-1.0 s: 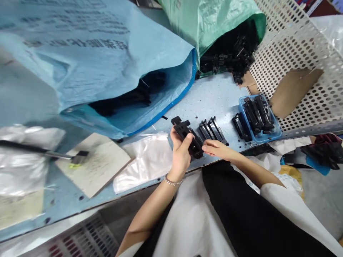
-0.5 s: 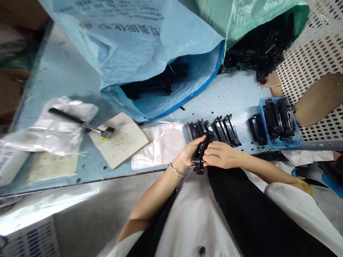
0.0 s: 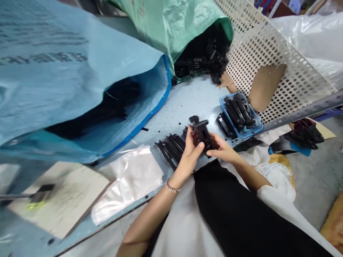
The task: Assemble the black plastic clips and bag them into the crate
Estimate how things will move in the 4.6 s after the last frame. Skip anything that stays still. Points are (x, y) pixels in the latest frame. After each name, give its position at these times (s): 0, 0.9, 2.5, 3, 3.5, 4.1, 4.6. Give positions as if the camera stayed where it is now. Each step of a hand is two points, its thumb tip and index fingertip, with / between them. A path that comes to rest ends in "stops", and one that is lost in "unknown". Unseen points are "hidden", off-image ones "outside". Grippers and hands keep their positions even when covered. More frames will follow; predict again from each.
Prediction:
black plastic clip: (203, 134) (256, 113) hidden hidden hidden hidden hidden
black plastic clip: hidden hidden (138, 164) (119, 180) (133, 169) (148, 172) (123, 179)
right hand: (205, 154)/(202, 133) (259, 110)/(259, 104) (145, 146)/(149, 142) unknown

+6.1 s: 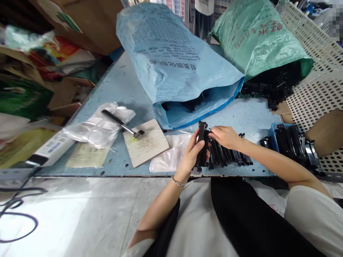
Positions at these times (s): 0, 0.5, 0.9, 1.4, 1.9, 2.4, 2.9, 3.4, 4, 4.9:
black plastic clip: (202, 146) (201, 156) (209, 149) (218, 142) (204, 135) (195, 156) (194, 144) (118, 131) (111, 144) (111, 144)
black plastic clip: (219, 153) (219, 153) (219, 153) (219, 153) (219, 153) (219, 153) (219, 153) (219, 153) (217, 151) (209, 138)
small clear plastic bag: hidden hidden hidden (191, 147) (187, 150) (182, 149) (193, 143) (117, 129) (111, 141) (111, 141)
left hand: (203, 142)/(199, 130) (199, 147)/(198, 139) unknown
right hand: (208, 135)/(213, 137) (203, 174)/(208, 171) (232, 149)/(230, 143) (216, 155)/(214, 148) (207, 145)/(202, 146) (208, 156)/(201, 165) (203, 155)/(200, 159) (211, 153)/(207, 149) (221, 161)/(222, 147) (213, 148)/(207, 148)

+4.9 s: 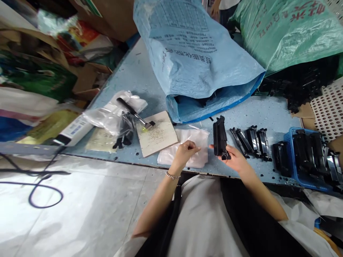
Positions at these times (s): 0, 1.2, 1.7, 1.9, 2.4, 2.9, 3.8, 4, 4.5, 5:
black plastic clip: (220, 138) (197, 144) (130, 123) (130, 129) stops
black plastic clip: (241, 142) (241, 142) (240, 141) (237, 139) (222, 139) (218, 151) (212, 157) (204, 158) (208, 149) (213, 148)
small clear plastic bag: (192, 148) (197, 142) (130, 121) (130, 127) stops
small clear plastic bag: hidden hidden (186, 148) (189, 147) (192, 147) (192, 148) (191, 147) (194, 146) (198, 144) (205, 138)
left hand: (200, 147)/(195, 149) (198, 166)/(204, 160) (143, 142)/(146, 143) (193, 151)/(193, 151) (197, 150)/(195, 154) (196, 152)/(196, 149) (184, 149)/(193, 143) (186, 151)/(193, 140) (189, 161)/(196, 146) (195, 160)/(205, 148)
right hand: (223, 147)/(217, 146) (209, 168)/(205, 158) (241, 150)/(244, 142) (239, 150)/(243, 140) (228, 154)/(223, 152) (227, 160)/(218, 163) (221, 165)/(213, 167) (213, 162)/(204, 169) (215, 153)/(204, 157) (219, 154)/(210, 156)

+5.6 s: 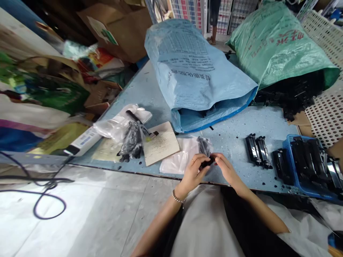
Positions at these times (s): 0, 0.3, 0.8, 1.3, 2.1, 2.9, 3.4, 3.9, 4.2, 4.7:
black plastic clip: (205, 151) (204, 153) (148, 130) (141, 138) stops
black plastic clip: (253, 149) (253, 149) (253, 149) (251, 147) (231, 147) (214, 165) (205, 161) (209, 157) (208, 159) (206, 149)
small clear plastic bag: (204, 148) (204, 150) (147, 128) (141, 136) stops
small clear plastic bag: hidden hidden (189, 156) (189, 156) (193, 156) (194, 155) (197, 151) (199, 148) (199, 150) (206, 147)
left hand: (208, 166)/(210, 160) (205, 171)/(207, 166) (155, 155)/(160, 154) unknown
right hand: (214, 159)/(210, 155) (207, 151)/(206, 151) (230, 161)/(226, 160) (255, 151)/(258, 146) (240, 154)/(238, 148) (220, 168)/(214, 171) (210, 165)/(209, 168) (214, 161)/(211, 166) (214, 163)/(212, 168) (208, 168)/(207, 162)

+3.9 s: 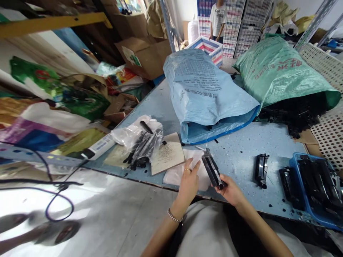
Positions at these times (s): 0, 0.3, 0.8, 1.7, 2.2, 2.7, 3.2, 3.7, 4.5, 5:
black plastic clip: (213, 170) (212, 173) (210, 162) (168, 147) stops
black plastic clip: (262, 171) (262, 171) (262, 171) (259, 168) (258, 173) (220, 173) (214, 171) (210, 169) stops
small clear plastic bag: (204, 161) (204, 162) (210, 160) (168, 146) stops
small clear plastic bag: hidden hidden (185, 168) (195, 168) (197, 168) (199, 165) (203, 164) (208, 166) stops
left hand: (192, 174)/(200, 163) (194, 172)/(201, 156) (212, 186)/(220, 175) (203, 172)/(203, 170) (201, 168)/(199, 173) (197, 171)/(204, 161) (200, 176)/(208, 165) (205, 186)/(216, 174) (207, 187)/(218, 176) (213, 189)/(215, 170)
right hand: (218, 175)/(215, 180) (218, 177)/(215, 182) (212, 182)/(210, 176) (267, 163)/(261, 153) (267, 173)/(260, 165) (228, 174)/(219, 182) (217, 169)/(210, 177) (215, 170)/(213, 176) (212, 172)/(210, 173) (214, 171)/(217, 177)

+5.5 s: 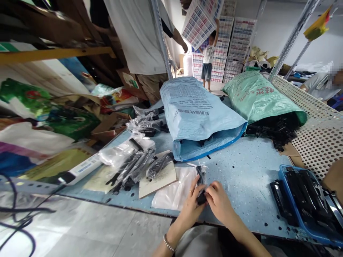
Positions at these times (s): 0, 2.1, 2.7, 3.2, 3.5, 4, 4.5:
black plastic clip: hidden (198, 148) (217, 179) (222, 183) (217, 183) (215, 184) (213, 183)
left hand: (201, 202)/(206, 187) (201, 147)/(200, 144) (220, 187)/(215, 164) (223, 192)/(220, 166) (218, 190)/(216, 166) (219, 190)/(213, 167) (217, 189)/(211, 167)
right hand: (207, 194)/(205, 197) (223, 185)/(221, 187) (221, 174)/(217, 177) (230, 169)/(229, 180) (225, 175)/(228, 177) (224, 176)/(227, 177) (221, 176)/(223, 176)

